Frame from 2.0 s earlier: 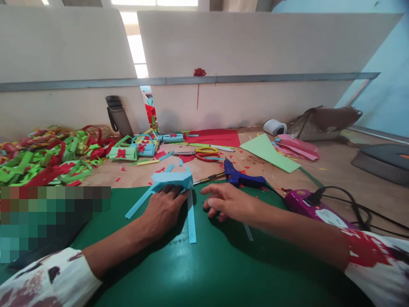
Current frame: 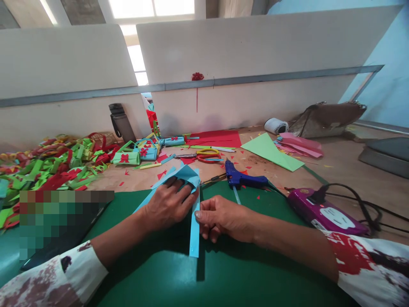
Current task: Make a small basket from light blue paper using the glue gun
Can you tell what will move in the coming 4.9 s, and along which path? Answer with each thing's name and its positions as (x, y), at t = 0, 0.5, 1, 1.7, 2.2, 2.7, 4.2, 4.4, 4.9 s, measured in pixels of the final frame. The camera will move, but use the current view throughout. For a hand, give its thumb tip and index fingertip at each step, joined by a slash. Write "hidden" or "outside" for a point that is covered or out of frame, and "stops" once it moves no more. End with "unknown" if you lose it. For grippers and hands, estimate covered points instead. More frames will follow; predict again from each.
light blue folded paper basket: (181, 177) (195, 175) (203, 191) (205, 190) (204, 190) (205, 190) (201, 189) stops
light blue paper strip: (196, 220) (227, 174) (318, 137) (317, 147) (313, 140) (313, 142) (313, 153) stops
left hand: (193, 196)/(198, 190) (191, 183)/(197, 158) (199, 203)/(201, 187) (200, 206)/(203, 188) (201, 204)/(204, 187) (202, 206)/(204, 188) (211, 203)/(213, 207) (212, 202)/(211, 211) (212, 199)/(211, 209)
right hand: (191, 219)/(200, 223) (218, 188)/(216, 197) (232, 181)/(225, 182) (232, 185)/(230, 194) (232, 186)/(236, 199) (230, 188)/(224, 192) (224, 189)/(221, 196) stops

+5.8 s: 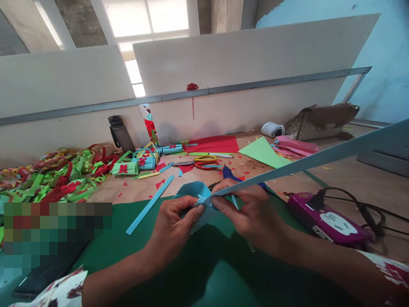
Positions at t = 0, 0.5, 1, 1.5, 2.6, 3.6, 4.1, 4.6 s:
light blue folded paper basket: (197, 202) (200, 209) (200, 215) (200, 218) (198, 212) (197, 203) (196, 199) (192, 197)
light blue paper strip: (304, 164) (294, 135) (292, 192) (228, 249) (200, 247) (189, 246) (190, 234) (189, 230)
left hand: (205, 206)/(206, 217) (206, 201)/(210, 210) (209, 198)/(215, 209) (210, 197)/(212, 212) (203, 191)/(204, 195) (206, 198)/(201, 205) (204, 198)/(201, 207) (193, 187)/(194, 197)
right hand: (214, 197)/(212, 205) (211, 199)/(205, 198) (212, 198)/(206, 203) (216, 203)/(207, 206) (213, 209)/(195, 199) (209, 217)/(195, 207) (209, 216)/(194, 206) (213, 212)/(193, 200)

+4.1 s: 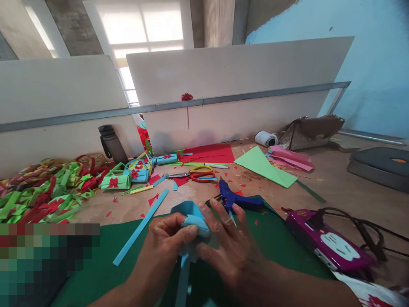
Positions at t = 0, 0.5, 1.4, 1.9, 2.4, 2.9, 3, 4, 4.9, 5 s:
light blue folded paper basket: (191, 226) (187, 223) (192, 195) (189, 196) (184, 194) (184, 193) (183, 194) (194, 196) stops
light blue paper strip: (184, 273) (183, 267) (209, 228) (200, 237) (199, 237) (194, 238) (195, 237) (206, 227) (211, 222) (210, 223)
left hand: (199, 226)/(196, 236) (188, 211)/(189, 222) (180, 178)/(178, 175) (180, 181)/(177, 178) (177, 181)/(174, 179) (177, 181)/(177, 176) (177, 180)/(176, 177) (184, 181)/(181, 179) (189, 188)/(191, 191) (187, 187)/(191, 192)
right hand: (205, 246)/(188, 234) (210, 240)/(188, 227) (200, 230)/(206, 251) (196, 253)/(189, 248) (195, 248)/(188, 249) (196, 254)/(188, 258) (197, 246)/(190, 255) (198, 225)/(199, 239) (202, 218)/(207, 236) (201, 222)/(206, 238)

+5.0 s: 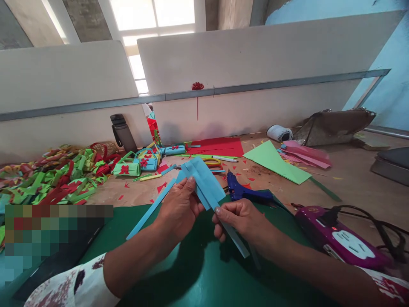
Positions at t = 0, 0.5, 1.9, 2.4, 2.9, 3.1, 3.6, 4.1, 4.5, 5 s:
light blue paper strip: (219, 211) (219, 215) (220, 217) (219, 220) (219, 216) (219, 216) (219, 212) stops
left hand: (197, 176)/(201, 181) (201, 178)/(204, 181) (193, 168)/(199, 170) (190, 170)/(196, 170) (187, 168)/(194, 168) (189, 170)/(193, 171) (186, 169)/(193, 167) (188, 167)/(196, 166) (190, 166)/(196, 171) (196, 164)/(198, 167)
right hand: (210, 209)/(214, 225) (211, 214)/(215, 230) (210, 217)/(217, 233) (211, 218)/(219, 239) (211, 216)/(216, 229) (212, 216)/(217, 228) (216, 210)/(219, 212) (215, 214)/(219, 214) (216, 212)/(217, 211) (218, 212)/(217, 215)

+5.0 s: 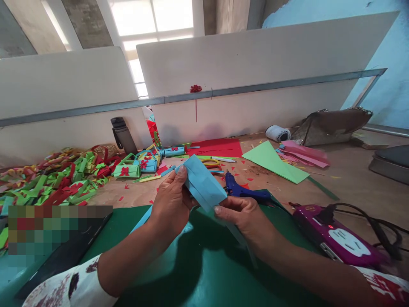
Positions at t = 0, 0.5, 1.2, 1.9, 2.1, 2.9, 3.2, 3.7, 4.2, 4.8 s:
light blue paper strip: (218, 210) (220, 210) (217, 211) (210, 213) (212, 214) (213, 213) (216, 213) (217, 212) (219, 208) (218, 208)
left hand: (193, 164)/(195, 167) (205, 179)/(203, 177) (190, 165)/(197, 174) (184, 164)/(189, 166) (184, 163)/(189, 165) (183, 164)/(189, 167) (183, 162)/(190, 165) (187, 165)/(188, 170) (214, 194)/(207, 201) (216, 200)/(211, 206)
right hand: (214, 210)/(213, 213) (217, 207)/(219, 212) (213, 207)/(215, 212) (207, 212)/(213, 228) (210, 208)/(214, 227) (209, 206)/(204, 211) (210, 205)/(212, 216) (212, 205)/(219, 218) stops

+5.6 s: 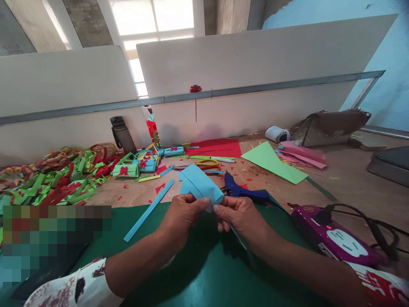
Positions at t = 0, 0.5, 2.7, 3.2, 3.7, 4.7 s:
light blue folded paper basket: (201, 185) (201, 185) (162, 152) (171, 164) (179, 173) (182, 176)
light blue paper strip: (216, 210) (216, 210) (178, 171) (170, 196) (172, 207) (172, 213)
scissors with red and yellow handles: (204, 164) (204, 164) (213, 156) (219, 205) (224, 212) (222, 212)
left hand: (212, 198)/(204, 207) (212, 198)/(204, 206) (165, 149)/(167, 152) (175, 172)/(163, 172) (180, 184)/(169, 182) (183, 189)/(169, 185)
right hand: (211, 207)/(214, 216) (211, 207)/(212, 214) (207, 157)/(210, 150) (228, 234)/(214, 207) (239, 236)/(225, 216) (237, 234)/(220, 222)

